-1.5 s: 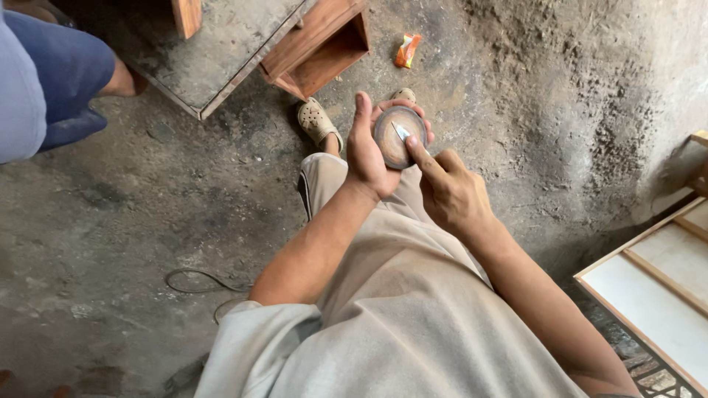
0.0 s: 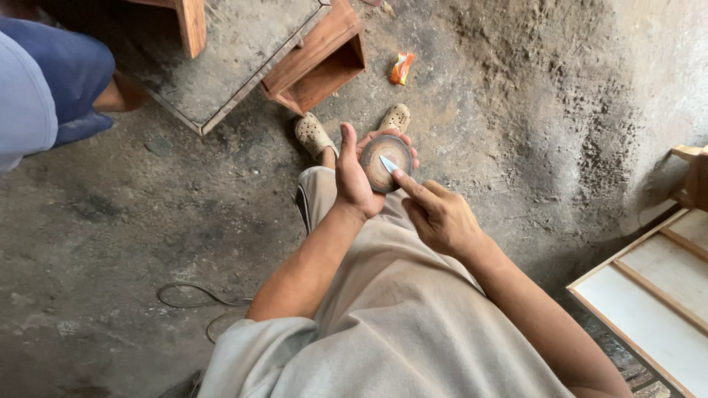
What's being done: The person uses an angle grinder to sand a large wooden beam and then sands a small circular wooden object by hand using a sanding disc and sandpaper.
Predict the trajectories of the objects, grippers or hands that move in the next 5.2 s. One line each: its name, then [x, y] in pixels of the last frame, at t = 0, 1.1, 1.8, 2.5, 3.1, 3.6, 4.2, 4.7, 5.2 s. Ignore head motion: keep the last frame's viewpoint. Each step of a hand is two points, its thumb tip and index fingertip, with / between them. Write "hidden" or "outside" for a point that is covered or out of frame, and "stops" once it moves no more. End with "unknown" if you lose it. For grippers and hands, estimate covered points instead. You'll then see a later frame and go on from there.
round worn sanding disc: [386, 163] [404, 155] [562, 38] outside hidden hidden hidden hidden hidden
small dark-handled knife: [393, 168] [409, 151] [661, 104] outside outside hidden hidden hidden hidden
left hand: [337, 121]/[394, 131] [356, 111]/[409, 121] outside/[583, 2] outside unknown
right hand: [409, 203]/[397, 171] [425, 192]/[415, 157] [653, 121]/[663, 96] outside outside unknown

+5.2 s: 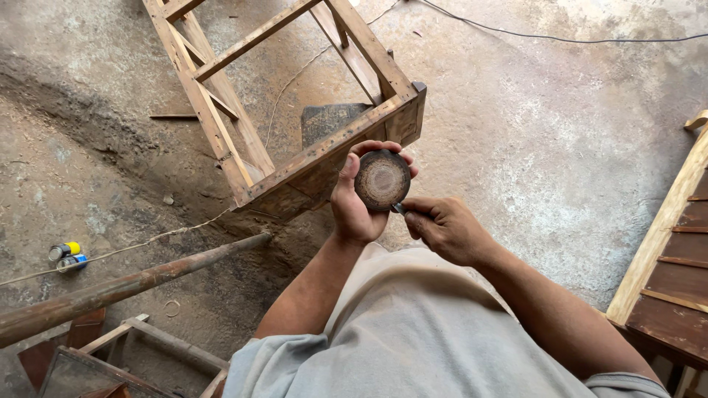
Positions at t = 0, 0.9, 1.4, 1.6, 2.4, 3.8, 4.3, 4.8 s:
small dark-handled knife: [399, 208] [401, 218] [401, 214] [404, 211] [406, 208] [403, 205] [416, 203] [410, 216]
left hand: [350, 154]/[383, 146] [365, 156]/[397, 159] [363, 156]/[394, 154] [363, 158]/[392, 150] [368, 162]/[390, 156] [364, 157]/[391, 158] [370, 155]/[400, 160] [356, 152]/[390, 157]
right hand: [409, 216]/[401, 218] [413, 223]/[397, 213] [410, 220]/[403, 227] [412, 216]/[412, 230] [406, 213]/[411, 231] [403, 206]/[405, 223] [415, 207]/[416, 222] [399, 202]/[403, 216]

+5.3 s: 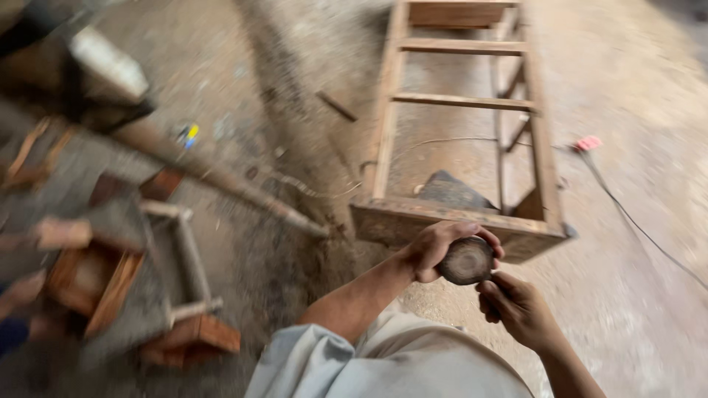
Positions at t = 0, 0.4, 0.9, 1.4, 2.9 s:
round worn sanding disc: [466, 261] [450, 253] [444, 271] [413, 281] [288, 268]
small dark-handled knife: [490, 281] [479, 268] [468, 271] [441, 274] [339, 268]
left hand: [471, 219]/[493, 241] [445, 211]/[471, 234] [429, 237]/[454, 243] [387, 257]/[409, 253] [280, 253]/[288, 251]
right hand: [488, 282]/[481, 294] [478, 273]/[476, 283] [471, 276]/[472, 286] [443, 276]/[446, 285] [337, 272]/[344, 274]

